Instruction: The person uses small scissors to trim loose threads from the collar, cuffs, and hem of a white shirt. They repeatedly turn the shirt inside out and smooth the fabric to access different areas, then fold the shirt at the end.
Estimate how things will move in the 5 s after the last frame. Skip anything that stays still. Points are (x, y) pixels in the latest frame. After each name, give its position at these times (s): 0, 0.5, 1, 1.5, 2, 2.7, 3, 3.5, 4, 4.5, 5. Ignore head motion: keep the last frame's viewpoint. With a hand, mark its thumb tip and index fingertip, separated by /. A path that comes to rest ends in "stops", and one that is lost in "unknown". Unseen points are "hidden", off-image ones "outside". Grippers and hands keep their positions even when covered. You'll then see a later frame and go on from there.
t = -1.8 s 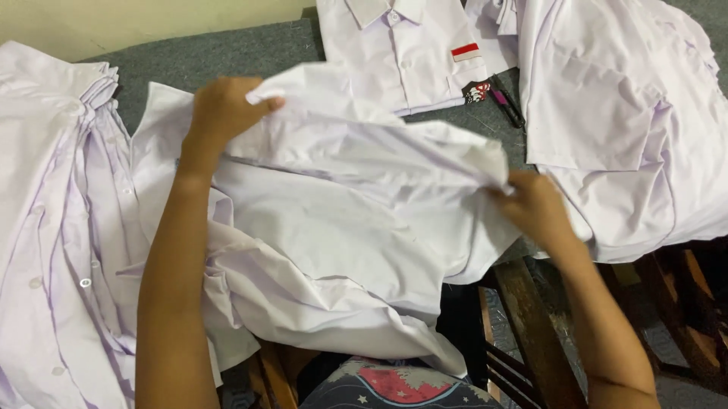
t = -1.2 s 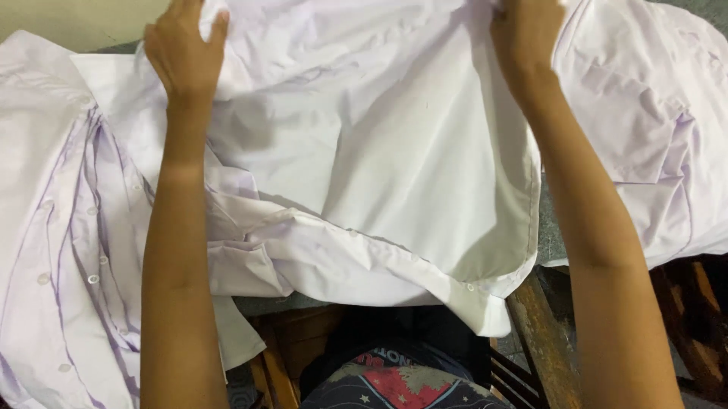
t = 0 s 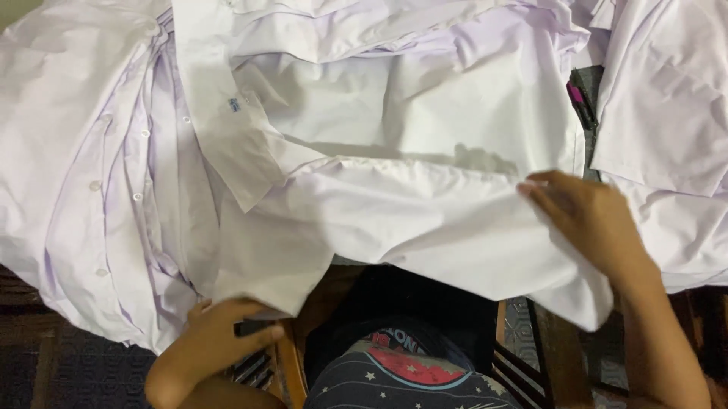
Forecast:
white short-sleeved shirt with pocket badge: (381, 153) (384, 140) (388, 126) (387, 128) (387, 138) (396, 140) (402, 143) (392, 145) (392, 143) (391, 141) (405, 139)
left hand: (282, 325)/(281, 309) (278, 200)/(261, 154) (154, 62)/(159, 75) (179, 114)/(167, 119) (222, 194)/(212, 198) (227, 200)/(219, 217) (224, 219)/(222, 230) (229, 212)/(207, 207) (262, 191)/(259, 189) (304, 177)/(297, 151) (313, 184)/(305, 153)
right hand: (527, 195)/(529, 187) (521, 149)/(544, 163) (622, 162)/(621, 162) (589, 162)/(603, 149) (572, 246)/(578, 263) (581, 255)/(593, 259) (627, 227)/(662, 227) (613, 215)/(634, 198) (554, 185)/(552, 173) (392, 220)/(387, 182) (570, 190)/(580, 163)

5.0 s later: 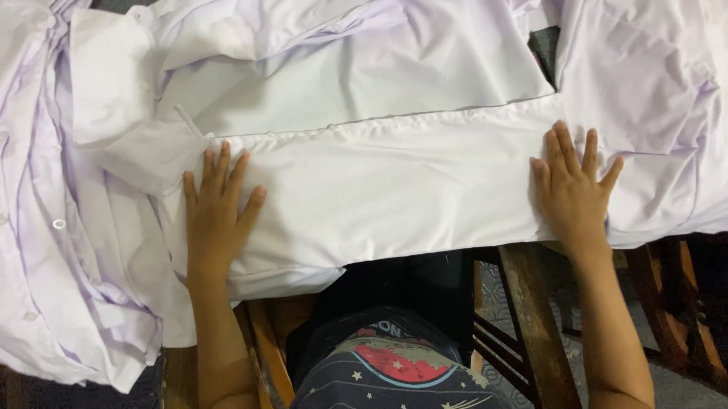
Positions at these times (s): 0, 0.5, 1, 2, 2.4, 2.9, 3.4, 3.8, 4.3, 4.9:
white short-sleeved shirt with pocket badge: (358, 127) (354, 122) (351, 130) (355, 131) (362, 118) (376, 105) (368, 133) (365, 139) (372, 155) (371, 150)
left hand: (263, 188)/(249, 154) (346, 203)/(341, 168) (190, 241)/(167, 230) (179, 81)/(178, 70) outside outside (390, 148)/(393, 138) (163, 103)/(185, 86) (200, 130)/(216, 152) outside/(184, 22)
right hand: (532, 165)/(540, 134) (492, 150)/(495, 114) (583, 173)/(592, 194) (536, 97)/(542, 84) (413, 32)/outside (436, 10)/outside (580, 10)/(555, 17) (558, 39)/(563, 61) (569, 54)/(572, 51) outside

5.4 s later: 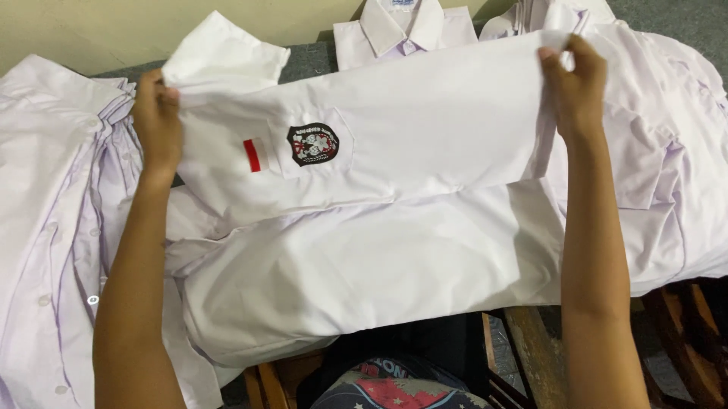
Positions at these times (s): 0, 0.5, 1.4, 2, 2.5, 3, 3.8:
white short-sleeved shirt with pocket badge: (364, 199) (367, 202) (359, 207) (356, 212) (363, 206) stops
left hand: (173, 89)/(172, 76) (220, 233)/(226, 194) (190, 264)/(186, 264) (176, 231)/(157, 220) (141, 228)/(121, 230) (149, 233)/(140, 236) (304, 125)/(300, 97)
right hand: (541, 50)/(542, 48) (528, 111)/(541, 106) (288, 221)/(280, 210) (238, 169)/(235, 165) (259, 228)/(233, 223) (294, 224)/(276, 197) (331, 170)/(318, 148)

